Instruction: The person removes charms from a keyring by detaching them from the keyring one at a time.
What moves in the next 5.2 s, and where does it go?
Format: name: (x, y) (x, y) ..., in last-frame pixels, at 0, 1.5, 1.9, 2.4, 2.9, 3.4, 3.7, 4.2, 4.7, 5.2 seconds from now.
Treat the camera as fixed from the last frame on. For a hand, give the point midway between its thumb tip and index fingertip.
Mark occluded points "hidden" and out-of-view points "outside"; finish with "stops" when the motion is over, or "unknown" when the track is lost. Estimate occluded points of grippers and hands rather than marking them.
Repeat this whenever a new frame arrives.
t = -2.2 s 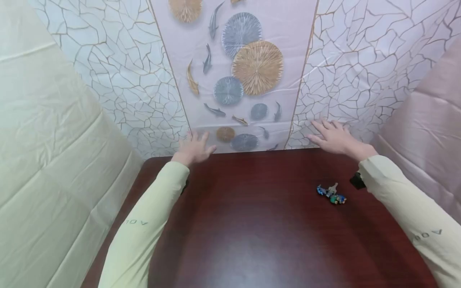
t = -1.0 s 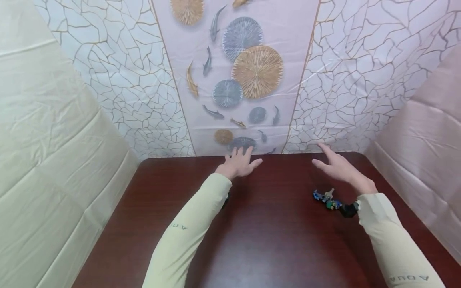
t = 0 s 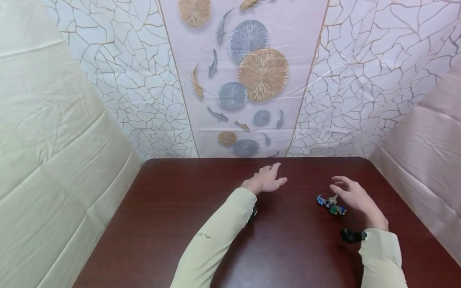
keyring with keys and colorful charms: (331, 205) (332, 206) (333, 206) (331, 209) (331, 210) (332, 211) (333, 210) (329, 205) (326, 197) (316, 187)
left hand: (287, 170) (333, 202) (332, 204) (329, 208) (329, 206) (330, 209) (330, 205) (327, 201) (325, 194) (316, 184)
right hand: (334, 182) (335, 205) (338, 207) (337, 207) (336, 207) (336, 208) (336, 205) (332, 201) (330, 190) (318, 181)

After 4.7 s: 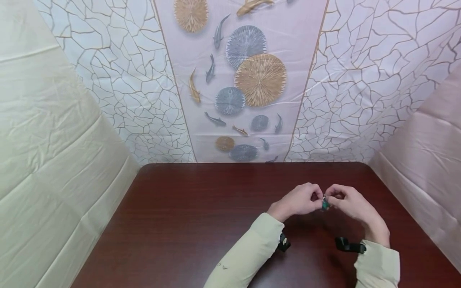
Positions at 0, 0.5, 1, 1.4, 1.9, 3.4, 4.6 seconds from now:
keyring with keys and colorful charms: (325, 203) (315, 194) (304, 190) (301, 185) (293, 190) (276, 194) (269, 196)
left hand: (324, 200) (315, 191) (305, 186) (301, 184) (293, 188) (276, 189) (270, 188)
right hand: (329, 196) (317, 187) (307, 182) (304, 179) (297, 183) (284, 189) (279, 197)

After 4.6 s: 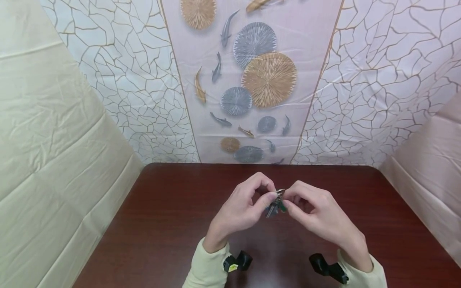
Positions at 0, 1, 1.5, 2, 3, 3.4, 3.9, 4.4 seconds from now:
keyring with keys and colorful charms: (277, 203) (275, 204) (285, 203) (284, 203) (284, 201) (287, 200) (288, 203) (290, 211)
left hand: (279, 195) (277, 193) (282, 197) (281, 195) (283, 193) (284, 193) (286, 195) (290, 202)
right hand: (288, 205) (286, 201) (300, 195) (297, 200) (295, 206) (301, 203) (301, 209) (302, 204)

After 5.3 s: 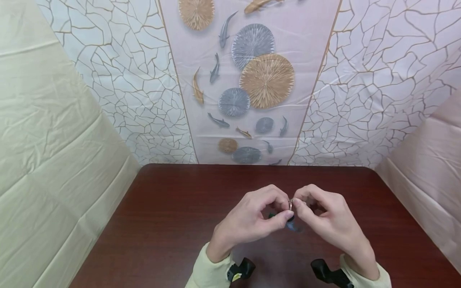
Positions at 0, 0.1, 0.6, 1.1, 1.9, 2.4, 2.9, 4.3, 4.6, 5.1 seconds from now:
keyring with keys and colorful charms: (291, 217) (290, 219) (290, 218) (288, 219) (282, 220) (283, 217) (283, 216) (283, 221) stops
left hand: (292, 214) (293, 213) (295, 204) (291, 204) (282, 205) (280, 202) (280, 201) (285, 206) stops
right hand: (297, 203) (297, 203) (298, 202) (295, 203) (292, 211) (290, 214) stops

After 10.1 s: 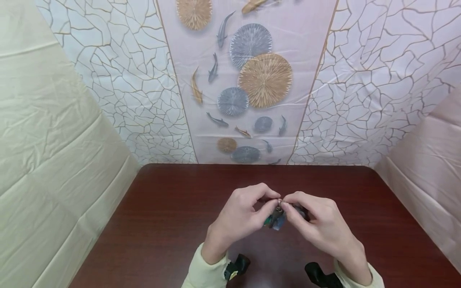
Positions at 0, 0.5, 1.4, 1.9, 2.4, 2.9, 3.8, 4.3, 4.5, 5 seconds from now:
right hand: (287, 207) (287, 207) (287, 206) (285, 212) (282, 214) (290, 212) (283, 215) stops

